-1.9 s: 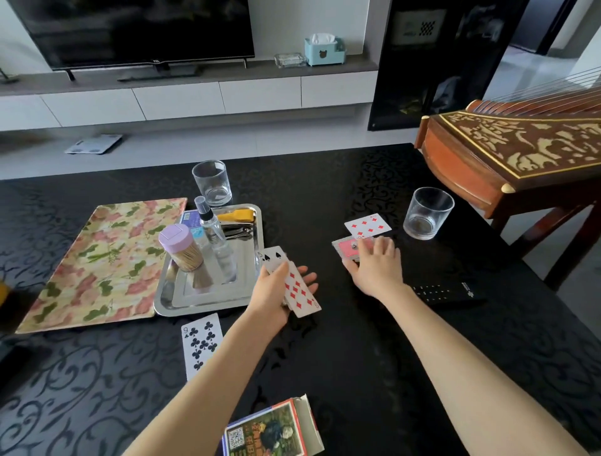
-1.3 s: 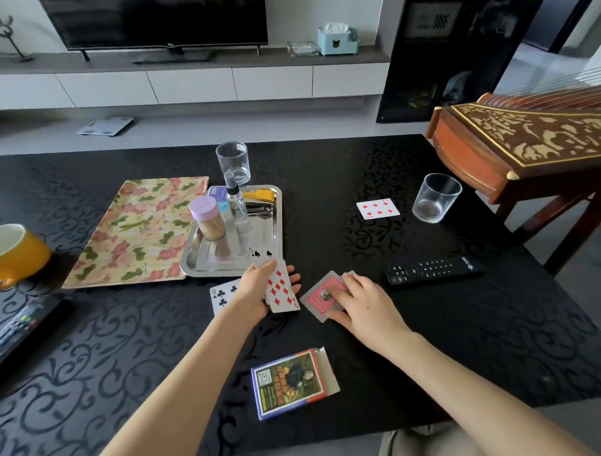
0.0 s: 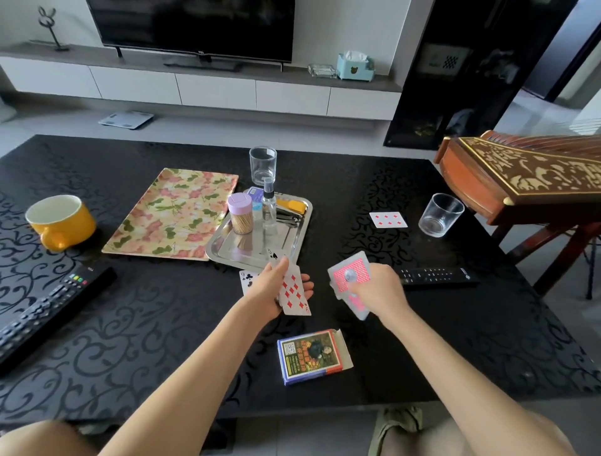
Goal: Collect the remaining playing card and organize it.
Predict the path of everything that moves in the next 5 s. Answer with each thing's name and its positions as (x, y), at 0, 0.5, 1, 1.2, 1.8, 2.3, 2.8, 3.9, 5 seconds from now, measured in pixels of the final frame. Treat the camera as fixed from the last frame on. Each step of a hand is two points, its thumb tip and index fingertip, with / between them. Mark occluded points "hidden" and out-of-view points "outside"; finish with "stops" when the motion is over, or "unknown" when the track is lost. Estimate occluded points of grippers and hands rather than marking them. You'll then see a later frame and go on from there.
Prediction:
stack of playing cards: (290, 287) (298, 263) (309, 239) (306, 240) (286, 255) (288, 271) (275, 282) (200, 289) (200, 336)
six of diamonds card: (388, 220) (388, 220) (379, 219) (348, 246) (353, 285) (314, 276) (306, 271) hidden hidden
nine of clubs card: (249, 281) (249, 281) (249, 281) (249, 281) (249, 281) hidden hidden (253, 286) (214, 337)
left hand: (289, 258)/(291, 266) (312, 224)/(298, 237) (305, 227)/(317, 228) (304, 234)/(308, 234) (286, 253)/(283, 244) (283, 242)/(291, 243) (245, 240)/(290, 270) (212, 285)/(219, 275) (205, 309)/(227, 302)
right hand: (351, 281)/(354, 282) (300, 268)/(288, 262) (357, 228)/(368, 220) (346, 261)/(341, 260) (340, 280)/(355, 272) (306, 255)/(315, 256) (292, 250)/(288, 251) (233, 317)/(250, 284) (223, 345)/(236, 329)

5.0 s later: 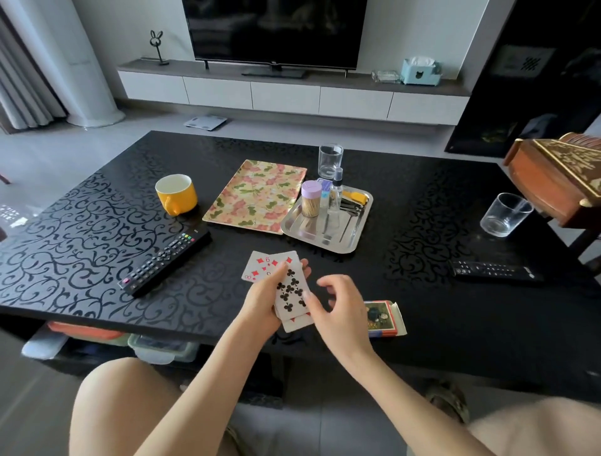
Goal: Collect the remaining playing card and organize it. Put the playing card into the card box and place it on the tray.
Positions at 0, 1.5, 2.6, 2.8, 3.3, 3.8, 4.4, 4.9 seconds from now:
stack of playing cards: (281, 286) (295, 294) (417, 298) (409, 292) (409, 290) (411, 295) (423, 290) (420, 274)
playing card box: (380, 319) (380, 319) (363, 295) (356, 291) (363, 278) (371, 284) (378, 286) (391, 275)
left hand: (287, 265)/(302, 264) (284, 261)/(282, 286) (377, 316)/(366, 287) (368, 314)/(357, 284) (375, 302)/(362, 276) (377, 308)/(370, 283) (384, 308)/(402, 261) (394, 298)/(398, 249)
right hand: (305, 288)/(313, 280) (302, 293)/(299, 284) (429, 302)/(422, 303) (423, 298)/(416, 298) (419, 296)/(413, 292) (428, 292)/(426, 292) (440, 291)/(441, 293) (421, 271)/(422, 277)

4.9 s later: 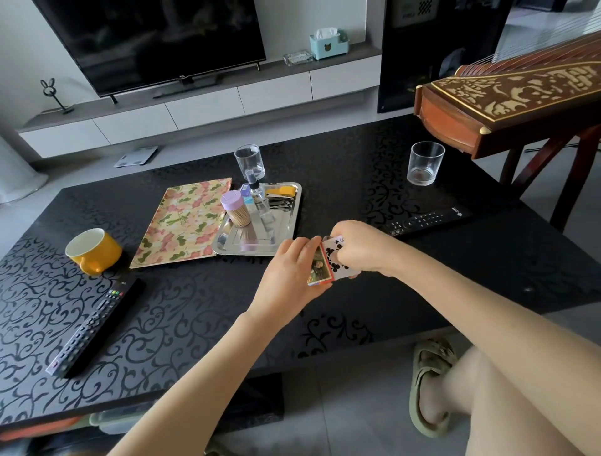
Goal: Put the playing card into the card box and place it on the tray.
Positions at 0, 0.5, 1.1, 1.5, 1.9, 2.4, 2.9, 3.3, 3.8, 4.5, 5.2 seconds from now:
playing card box: (317, 265) (301, 263) (286, 281) (285, 282) (287, 277) (289, 273) (287, 273) (288, 272) (288, 272) (290, 278) (290, 281)
left hand: (325, 287)/(314, 239) (323, 273)/(298, 243) (307, 277)/(289, 263) (307, 281)/(285, 263) (306, 276)/(279, 257) (309, 272)/(280, 255) (308, 274)/(276, 251) (308, 272)/(283, 256) (309, 272)/(283, 254) (306, 281)/(288, 254) (262, 271)/(264, 254)
right hand: (338, 254)/(338, 260) (311, 250)/(312, 257) (288, 258)/(289, 267) (294, 263)/(292, 265) (296, 255)/(298, 263) (298, 255)/(300, 264) (291, 259)/(295, 262) (295, 256)/(297, 257) (295, 254)/(300, 255) (294, 262)/(300, 272) (305, 264)/(305, 267)

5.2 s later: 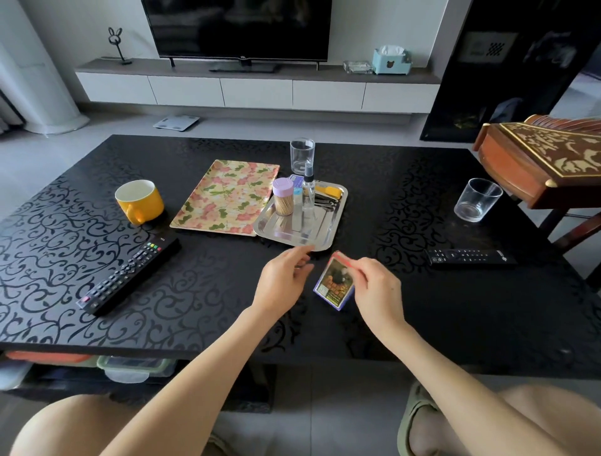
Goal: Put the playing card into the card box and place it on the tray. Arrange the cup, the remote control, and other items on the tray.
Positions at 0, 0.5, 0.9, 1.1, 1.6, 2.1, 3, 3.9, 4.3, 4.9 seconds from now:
playing card box: (336, 280) (329, 234) (333, 232) (331, 229) (317, 218) (298, 217) (304, 226) (309, 224) stops
metal tray with small items: (301, 214) (303, 212) (307, 206) (310, 203) (309, 200) (310, 201) (317, 210) stops
yellow mug: (140, 201) (140, 201) (140, 201) (140, 201) (140, 201) (140, 201) (140, 201) (141, 197) (138, 198) (201, 169)
left hand: (307, 263)/(312, 247) (275, 237)/(266, 224) (292, 236)/(277, 238) (295, 232)/(280, 235) (244, 224)/(241, 223) (280, 223)/(276, 221) (284, 235)/(282, 223) (130, 205)/(118, 207) (127, 206)/(126, 212) (196, 187)/(203, 185)
right hand: (351, 267)/(350, 270) (347, 239)/(348, 242) (349, 234)/(350, 236) (345, 233)/(347, 235) (331, 219)/(334, 221) (317, 214)/(317, 219) (315, 223)/(326, 236) (258, 202)/(262, 209) (235, 212)/(238, 219) (197, 159)/(224, 153)

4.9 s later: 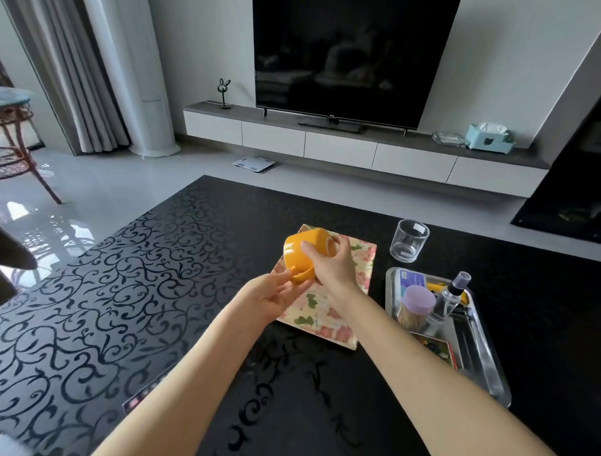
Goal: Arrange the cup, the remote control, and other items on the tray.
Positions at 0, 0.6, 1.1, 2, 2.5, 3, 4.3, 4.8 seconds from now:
yellow mug: (308, 252) (313, 237) (322, 236) stops
clear drinking glass: (408, 241) (408, 241) (406, 241) (362, 224) (360, 232) hidden (358, 233) (358, 233)
clear drinking glass: outside outside outside outside outside outside (453, 324) (360, 267)
left hand: (295, 271)/(303, 268) (265, 248)/(271, 243) (286, 245)/(292, 242) (369, 236)/(362, 206) (369, 239)/(359, 219) (412, 220)/(402, 210) (483, 342)/(436, 294) (362, 281)/(362, 251)
right hand: (305, 238)/(332, 232) (302, 237)/(321, 216) (389, 236)/(417, 217) (421, 187)/(433, 185) (435, 221)/(447, 211) (580, 270)/outside (497, 310)/(464, 298) (440, 398)/(444, 411)

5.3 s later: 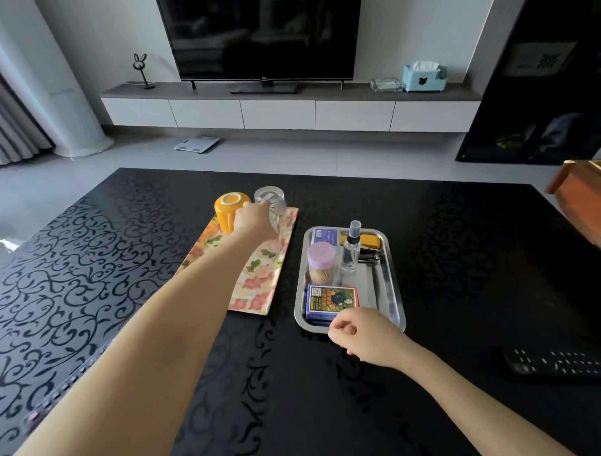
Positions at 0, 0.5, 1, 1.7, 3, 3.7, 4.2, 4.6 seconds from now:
long black remote with colored buttons: (61, 395) (61, 395) (61, 395) (77, 391) (215, 293) (212, 289) (217, 288) (217, 288)
short black remote: (554, 363) (554, 363) (557, 385) (343, 404) (239, 254) (218, 263) (229, 268) (229, 268)
left hand: (270, 232)/(266, 205) (255, 248)/(249, 233) (259, 323)/(261, 311) (139, 368)/(109, 347) (207, 296)/(219, 262) (156, 297)/(162, 290) (171, 293)/(180, 287) (207, 310)/(206, 297)
right hand: (330, 327)/(331, 335) (426, 335)/(416, 333) (551, 376)/(531, 357) (328, 395)/(337, 377) (233, 254)/(236, 240) (228, 260)/(226, 260) (356, 302)/(354, 311) (397, 319)/(404, 307)

